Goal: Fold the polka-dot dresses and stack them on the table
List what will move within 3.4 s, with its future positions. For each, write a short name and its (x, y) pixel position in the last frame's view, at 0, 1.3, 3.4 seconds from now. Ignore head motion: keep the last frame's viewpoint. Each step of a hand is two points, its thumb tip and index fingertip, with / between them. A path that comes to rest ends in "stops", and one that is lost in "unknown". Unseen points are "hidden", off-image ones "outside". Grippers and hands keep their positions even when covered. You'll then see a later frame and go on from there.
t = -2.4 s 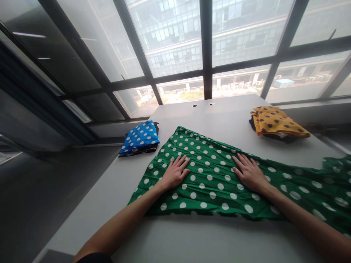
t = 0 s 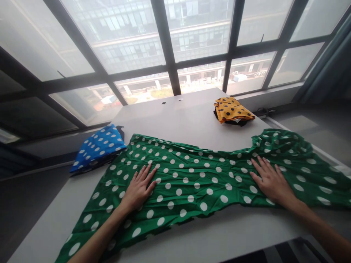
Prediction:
green polka-dot dress: (192, 183) (172, 189) (175, 182)
left hand: (155, 181)/(157, 168) (215, 185)/(218, 165) (226, 182)/(231, 168)
right hand: (253, 173)/(251, 160) (228, 170)/(228, 159) (286, 141)/(298, 136)

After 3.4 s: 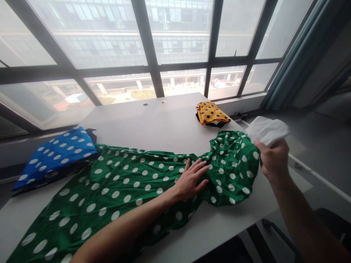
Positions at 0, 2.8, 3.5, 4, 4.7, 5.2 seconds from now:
green polka-dot dress: (156, 186) (155, 209) (141, 214) (142, 211) (153, 205) (154, 198)
left hand: (207, 180)/(211, 167) (171, 184)/(175, 168) (54, 244)/(68, 228) (53, 218)/(47, 206) (156, 171)/(156, 158) (165, 164)/(164, 154)
right hand: (252, 140)/(261, 136) (199, 115)/(201, 117) (112, 174)/(113, 169) (116, 154)/(116, 145) (188, 166)/(191, 154) (179, 173)/(181, 159)

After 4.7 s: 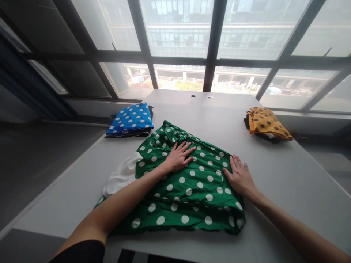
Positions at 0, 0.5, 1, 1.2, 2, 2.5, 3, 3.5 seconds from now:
green polka-dot dress: (184, 186) (186, 181) (197, 174) (196, 173) (198, 169) stops
left hand: (194, 158)/(196, 147) (203, 156)/(203, 146) (199, 135)/(198, 128) (193, 130)/(193, 124) (197, 146)/(196, 138) stops
right hand: (225, 168)/(230, 157) (214, 170)/(218, 158) (227, 163)/(230, 153) (227, 163)/(230, 153) (239, 156)/(240, 147) (259, 178)/(256, 171) (267, 180)/(269, 184) (235, 155)/(237, 148)

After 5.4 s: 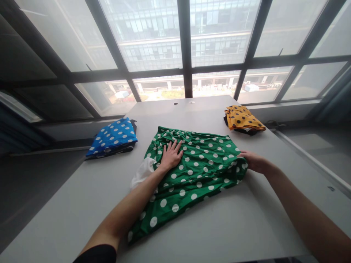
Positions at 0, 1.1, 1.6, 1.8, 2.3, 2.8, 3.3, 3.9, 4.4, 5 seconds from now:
green polka-dot dress: (185, 174) (167, 181) (166, 179) (167, 180) (167, 179) (166, 180) (166, 180) (171, 189) (171, 188) (179, 168)
left hand: (182, 151)/(181, 141) (152, 152)/(159, 161) (149, 160)/(150, 148) (149, 162)/(151, 153) (154, 146)/(154, 139) (167, 153)/(169, 145) (169, 159)/(168, 148) (177, 167)/(179, 155) (175, 168)/(176, 155) (179, 166)/(178, 155)

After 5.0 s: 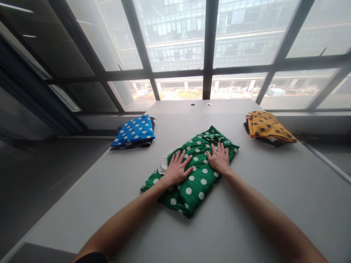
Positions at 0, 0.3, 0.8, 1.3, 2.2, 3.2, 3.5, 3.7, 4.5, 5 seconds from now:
green polka-dot dress: (193, 169) (193, 169) (193, 169) (193, 169) (193, 169) (193, 169) (191, 173) (184, 178) stops

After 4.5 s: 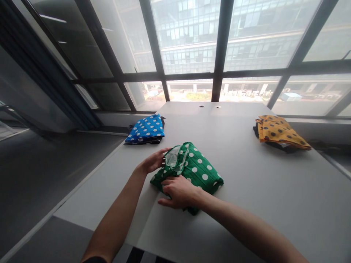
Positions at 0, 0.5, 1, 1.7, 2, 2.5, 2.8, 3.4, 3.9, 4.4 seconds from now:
left hand: (170, 150)/(175, 151) (183, 167)/(179, 152) (172, 160)/(172, 156) (159, 167)/(162, 158) (153, 173)/(160, 168) (156, 170)/(161, 162) (153, 178)/(160, 169) (194, 158)/(196, 152) (189, 159)/(188, 150) (189, 157)/(188, 148)
right hand: (158, 205)/(169, 198) (157, 201)/(166, 194) (177, 173)/(180, 179) (182, 160)/(180, 152) (184, 162)/(183, 153) (194, 196)/(187, 199) (199, 205)/(191, 207) (191, 172)/(194, 159) (195, 179)/(198, 164) (220, 171)/(221, 164)

